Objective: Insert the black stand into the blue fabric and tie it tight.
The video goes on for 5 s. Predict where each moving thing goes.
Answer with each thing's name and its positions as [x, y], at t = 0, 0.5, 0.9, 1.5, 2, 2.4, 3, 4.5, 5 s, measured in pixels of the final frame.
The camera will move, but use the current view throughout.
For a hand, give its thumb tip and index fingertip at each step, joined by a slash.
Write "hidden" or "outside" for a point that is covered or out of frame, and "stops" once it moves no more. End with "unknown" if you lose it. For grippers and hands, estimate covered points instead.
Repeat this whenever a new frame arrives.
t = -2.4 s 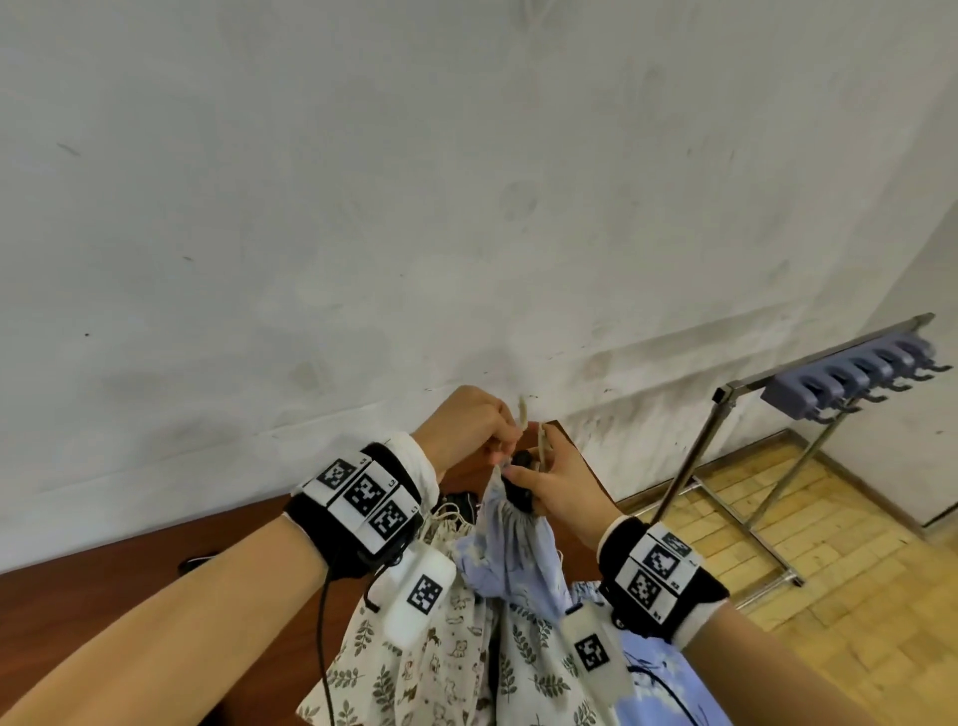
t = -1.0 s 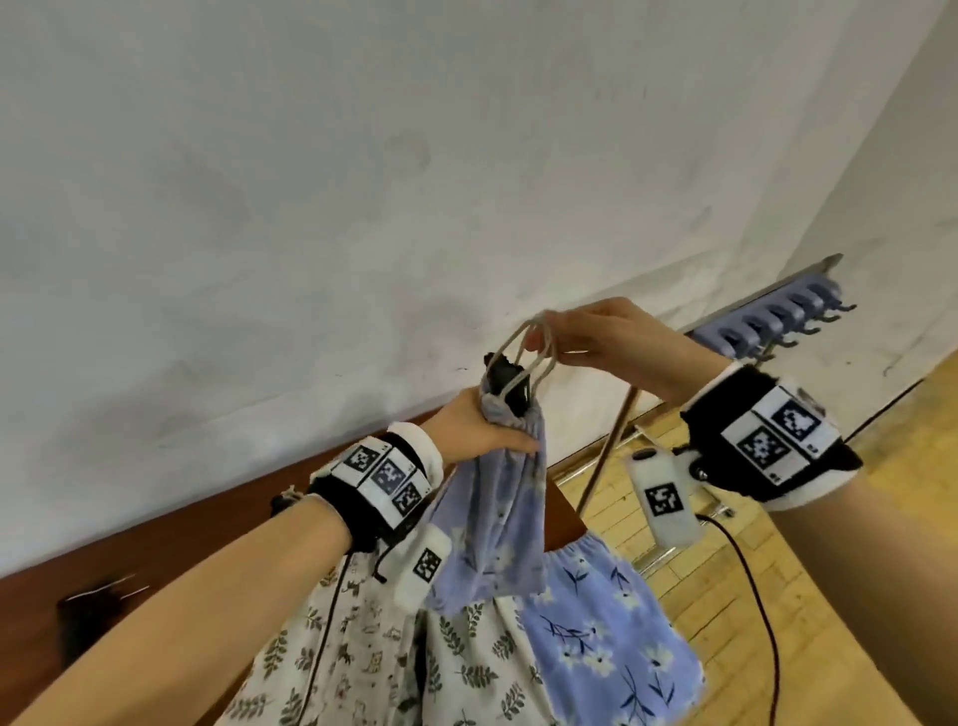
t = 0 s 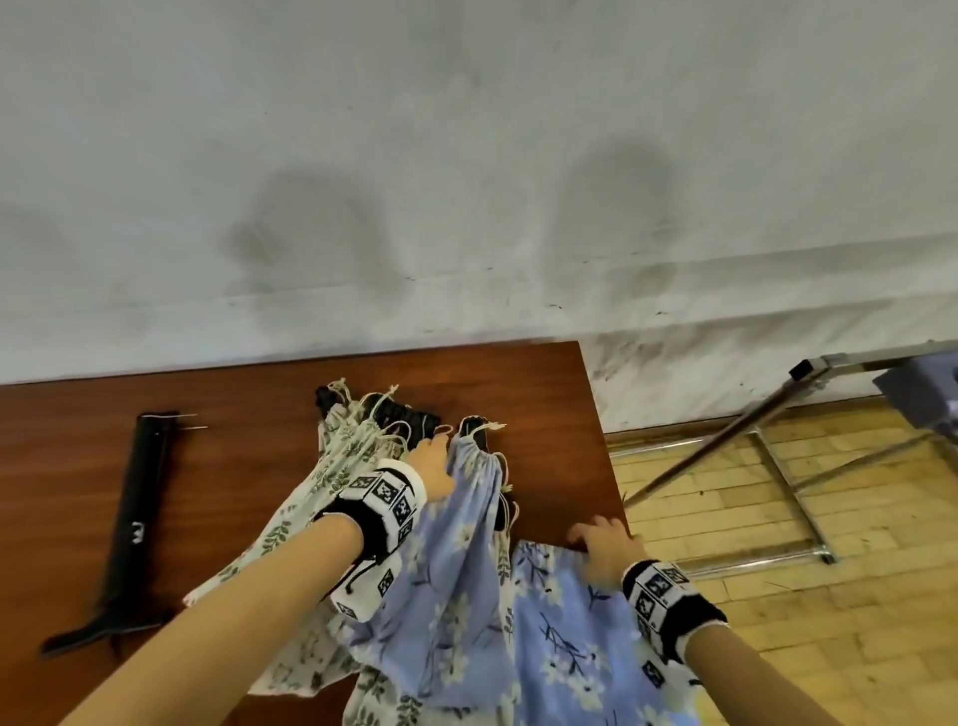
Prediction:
blue floral drawstring bag with black stand: [442, 584] [404, 588] stops
blue floral drawstring bag: [584, 644] [521, 647] [88, 700] outside outside outside outside outside outside
black folded stand: [135, 531] [135, 531] [135, 531] [135, 531] [135, 531] [136, 515] [141, 409] [770, 647] [614, 631]
left hand: [445, 479]/[445, 442] [475, 502]/[494, 513] [115, 660]/[152, 647] outside outside outside outside [436, 538]/[429, 576] [386, 460]/[432, 499]
right hand: [583, 559]/[569, 535] [451, 622]/[460, 628] outside outside [96, 591]/[118, 586] [100, 586]/[162, 535] [90, 495]/[116, 467] [487, 568]/[534, 533] unknown

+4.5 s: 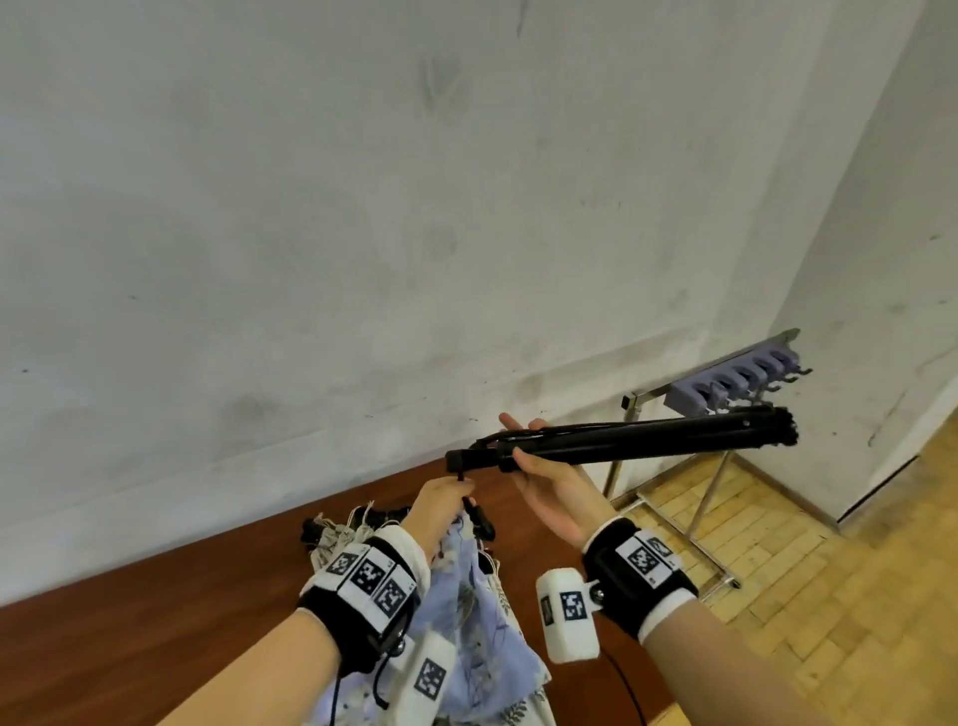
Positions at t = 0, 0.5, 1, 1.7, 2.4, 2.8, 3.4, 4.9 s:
blue floral drawstring bag: [442, 606] [422, 576] [394, 555] [399, 532] [386, 547] [436, 526] [499, 519] [444, 574]
black folded stand: [621, 440] [573, 489] [442, 541] [469, 499] [529, 527] [511, 506] [547, 460] [539, 611]
left hand: [475, 486]/[480, 501] [449, 431]/[466, 467] [440, 422]/[453, 443] [467, 406]/[462, 421] [408, 462]/[451, 438] [459, 438]/[462, 415] [487, 419]/[504, 420] [479, 496]/[452, 502]

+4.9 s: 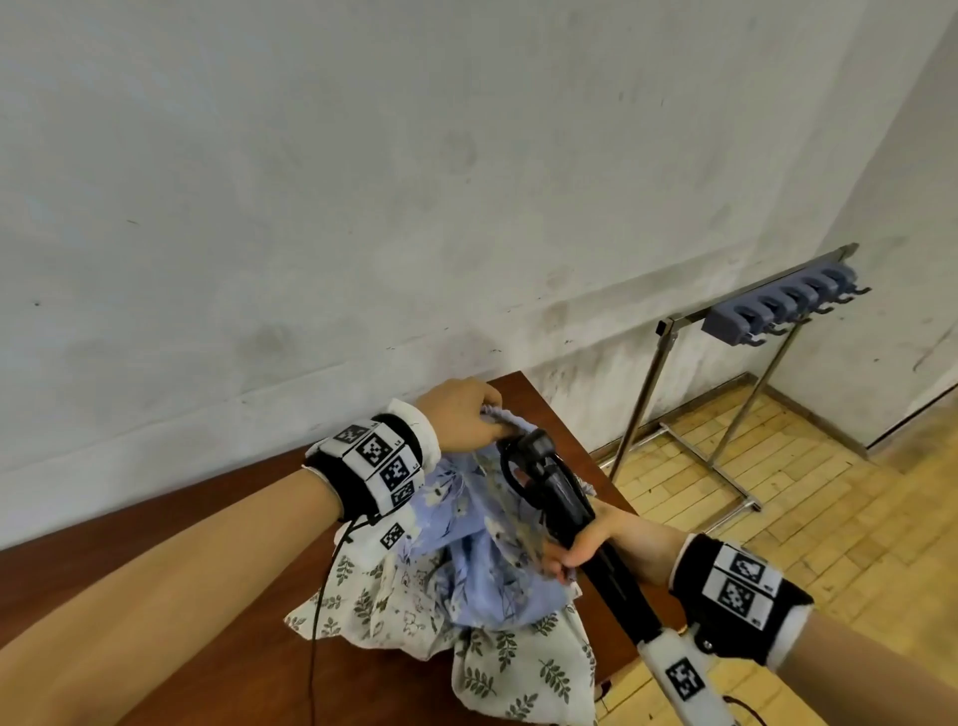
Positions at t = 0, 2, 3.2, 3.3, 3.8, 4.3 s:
blue floral drawstring bag: [479, 501] [549, 546] [582, 525] [594, 520] [643, 549] [629, 548]
black folded stand: [584, 539] [592, 447] [597, 446] [612, 441] [621, 480] [649, 487]
left hand: [513, 424]/[485, 430] [616, 479]/[587, 411] [605, 476]/[591, 459] [620, 473]/[605, 455] [637, 507]/[615, 480] [656, 517]/[642, 495]
right hand: [549, 567]/[525, 531] [594, 498]/[583, 486] [660, 467]/[649, 468] [678, 449]/[664, 449] [705, 459]/[719, 487] [694, 394]/[704, 412]

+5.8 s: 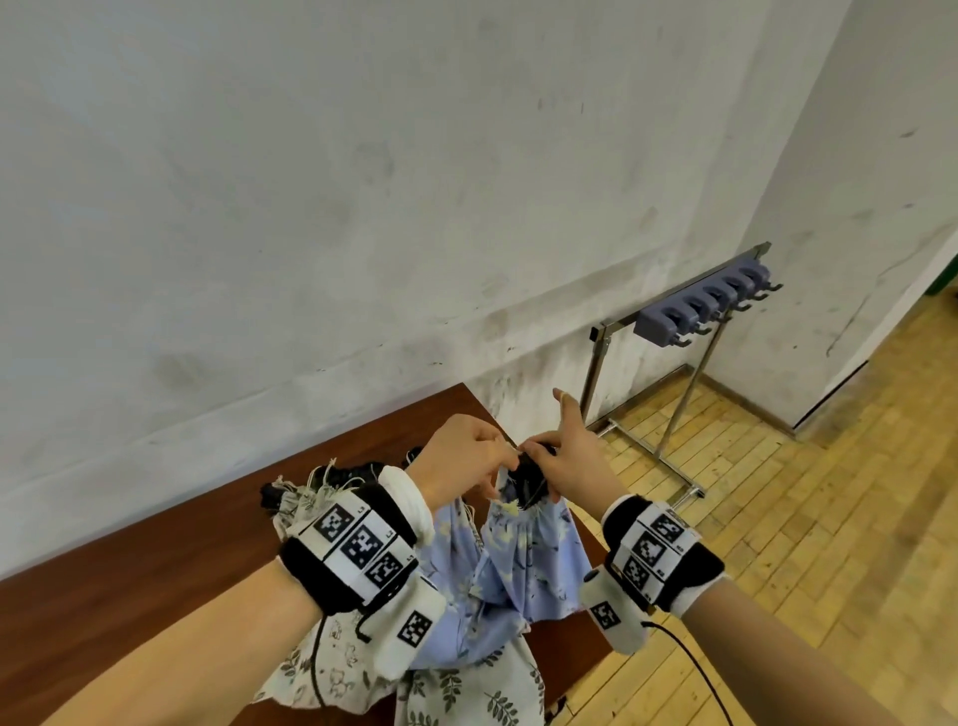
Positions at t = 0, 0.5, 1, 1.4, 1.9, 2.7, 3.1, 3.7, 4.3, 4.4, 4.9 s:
black folded stand: [525, 479] [558, 481] [554, 479] [534, 470] [541, 474] [558, 474] [558, 471] [564, 449] [574, 483] [570, 482] [553, 468]
left hand: [515, 457]/[500, 471] [510, 472]/[517, 410] [540, 457]/[535, 456] [553, 480]/[540, 431] [554, 477]/[545, 451] [535, 484]/[552, 491] [522, 454]/[525, 445] [573, 461]/[555, 437] [560, 447]/[580, 432] [553, 448]/[578, 412] [549, 484]/[591, 423]
right hand: [526, 442]/[553, 391] [560, 450]/[600, 398] [543, 446]/[597, 390] [527, 438]/[553, 388] [539, 433]/[542, 395] [576, 446]/[567, 399] [563, 441]/[572, 383] [557, 487]/[539, 417] [561, 463]/[558, 477] [551, 460]/[561, 480] [558, 474]/[592, 483]

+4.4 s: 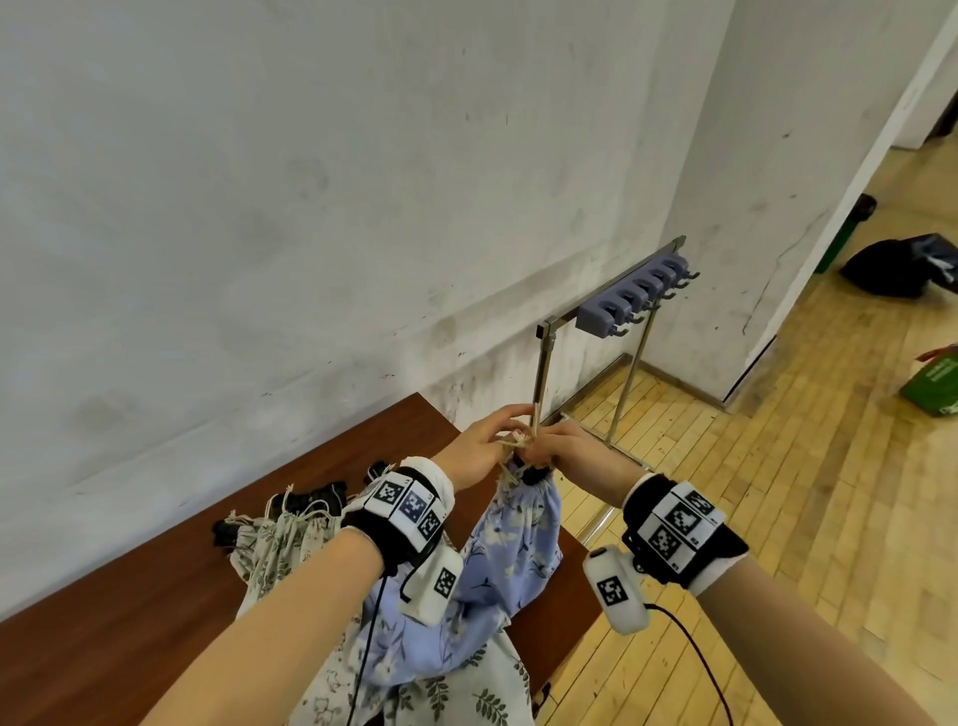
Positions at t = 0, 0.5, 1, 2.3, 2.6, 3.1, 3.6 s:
blue floral drawstring bag: [516, 542] [511, 545] [529, 529] [659, 490] [661, 437] [659, 389] [620, 389]
black folded stand: [533, 473] [516, 462] [550, 452] [697, 429] [684, 397] [667, 364] [636, 360]
left hand: [514, 442]/[533, 405] [514, 478]/[547, 415] [546, 441]/[544, 443] [677, 401]/[694, 375] [671, 369]/[687, 365] [649, 336]/[654, 339] [615, 339]/[616, 343]
right hand: [514, 453]/[525, 472] [522, 466]/[554, 470] [567, 431]/[581, 453] [690, 374]/[685, 380] [675, 349]/[670, 355] [664, 326]/[659, 325] [634, 326]/[636, 314]

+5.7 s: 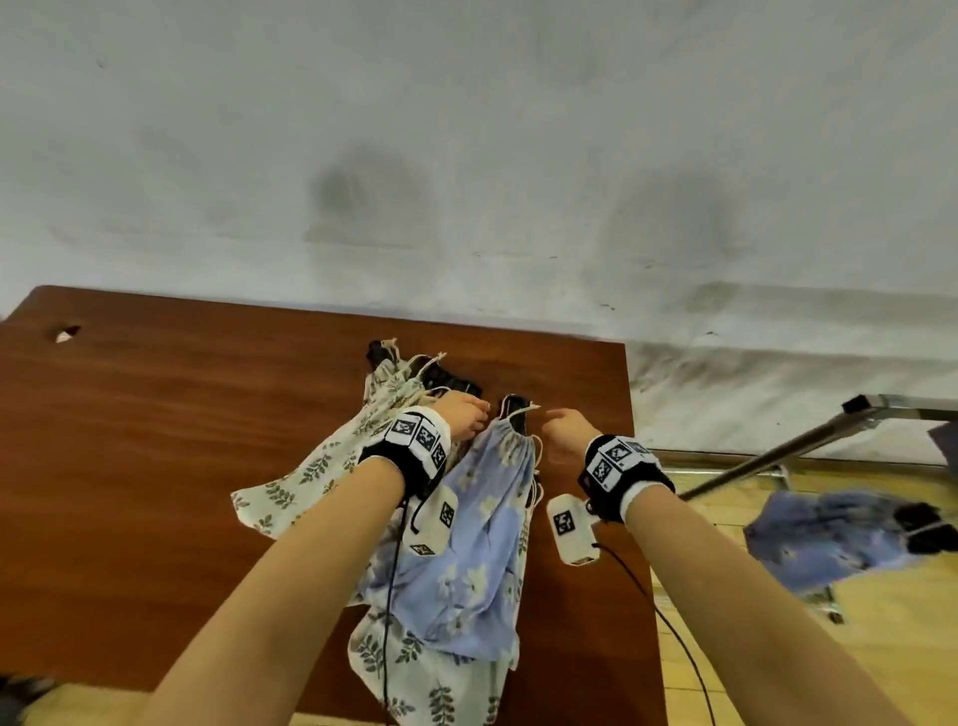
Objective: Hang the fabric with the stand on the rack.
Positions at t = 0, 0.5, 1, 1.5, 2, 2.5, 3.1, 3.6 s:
blue floral drawstring bag with black stand: [479, 539] [471, 546] [483, 527] [504, 536] [813, 587] outside outside outside
left hand: [475, 416]/[488, 421] [494, 408]/[498, 418] [540, 384]/[533, 403] [606, 381]/[606, 390] [929, 403]/[944, 422] outside outside outside
right hand: [543, 430]/[530, 430] [543, 407]/[539, 394] [539, 393]/[537, 384] [593, 405]/[584, 375] [957, 434]/[919, 347] outside outside outside

